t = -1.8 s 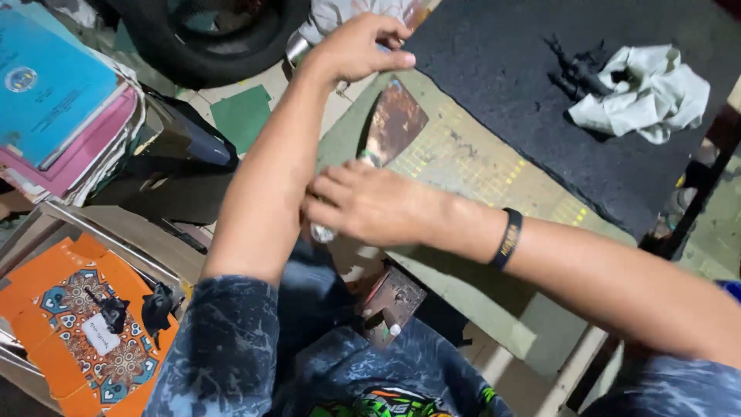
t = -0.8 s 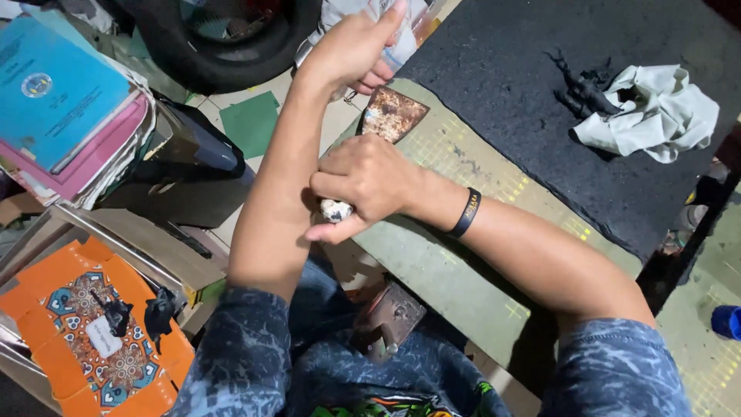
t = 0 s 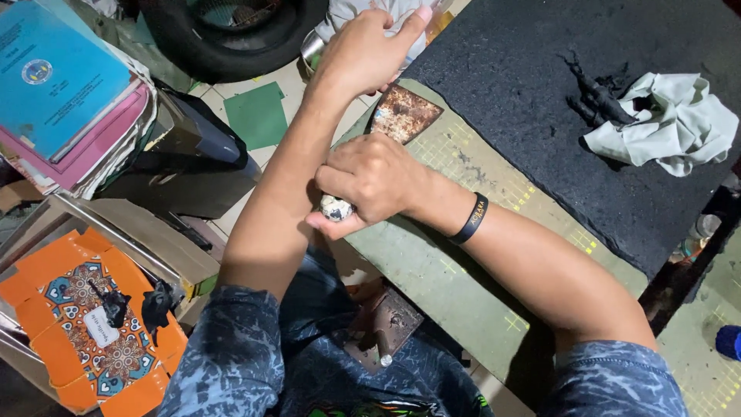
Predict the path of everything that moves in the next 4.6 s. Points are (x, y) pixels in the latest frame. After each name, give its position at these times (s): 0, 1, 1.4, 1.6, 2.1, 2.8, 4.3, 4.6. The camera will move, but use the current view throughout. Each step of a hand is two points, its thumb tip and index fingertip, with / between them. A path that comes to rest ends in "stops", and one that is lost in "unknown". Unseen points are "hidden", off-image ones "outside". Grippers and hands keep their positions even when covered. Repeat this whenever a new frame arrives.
rusty metal scraper with white handle: (393, 126) (373, 123) (371, 113) (373, 110) (373, 115) (377, 113) (373, 110) (375, 102)
left hand: (427, 10)/(385, 49) outside/(409, 7) outside/(406, 0) outside/(399, 39) outside outside/(408, 36) outside/(402, 36) outside/(403, 35)
right hand: (308, 217)/(338, 187) (309, 216)/(335, 194) (311, 209)/(336, 189) (315, 204)/(344, 180) (315, 210)/(337, 191) (312, 203)/(338, 186) (314, 197)/(341, 176) (309, 188)/(331, 168)

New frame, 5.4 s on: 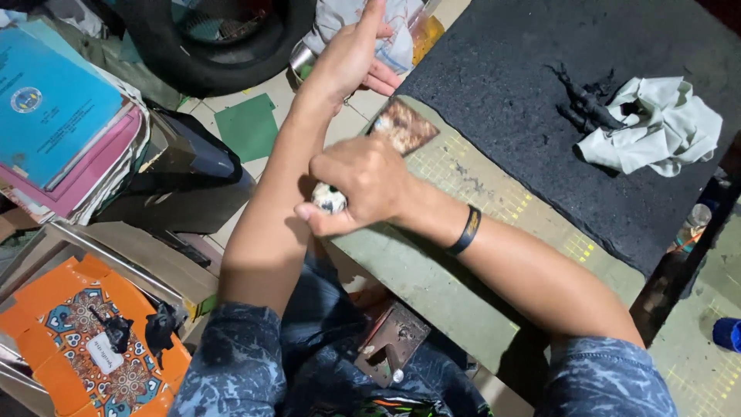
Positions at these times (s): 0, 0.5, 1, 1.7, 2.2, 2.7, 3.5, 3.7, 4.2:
rusty metal scraper with white handle: (393, 136) (395, 128) (373, 154) (374, 132) (374, 135) (377, 121) (393, 128) (397, 117) (391, 123)
left hand: outside/(396, 31) (391, 11)/(399, 40) outside/(383, 12) (379, 37)/(386, 57) (380, 43)/(388, 60) (382, 37)/(390, 59) (379, 20)/(390, 43) (384, 22)/(392, 47) (372, 13)/(385, 35)
right hand: (303, 208)/(339, 192) (300, 204)/(331, 179) (312, 280)/(322, 228) (314, 229)/(335, 206) (311, 227)/(326, 201) (290, 205)/(318, 177) (310, 201)/(336, 179) (316, 188)/(350, 170) (299, 201)/(326, 178)

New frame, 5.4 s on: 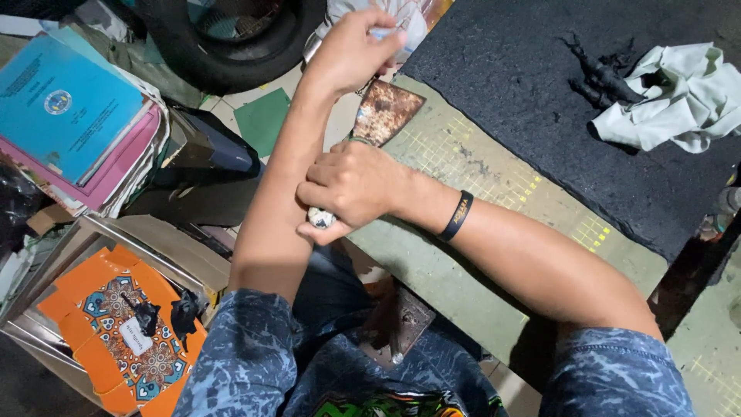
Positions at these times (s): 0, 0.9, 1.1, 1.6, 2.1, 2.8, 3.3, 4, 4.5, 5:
rusty metal scraper with white handle: (376, 125) (404, 141) (405, 137) (407, 145) (404, 155) (364, 105) (368, 99) (374, 90) (359, 115) (365, 124)
left hand: (402, 39)/(396, 25) (391, 53)/(394, 72) (400, 52)/(388, 68) unknown
right hand: (298, 227)/(316, 196) (329, 223)/(334, 191) (332, 219)/(331, 190) (338, 235)/(344, 205) (319, 241)/(343, 216) (290, 197)/(330, 171) (294, 178)/(328, 164) (285, 164)/(321, 144) (256, 214)/(295, 181) (262, 216)/(302, 183)

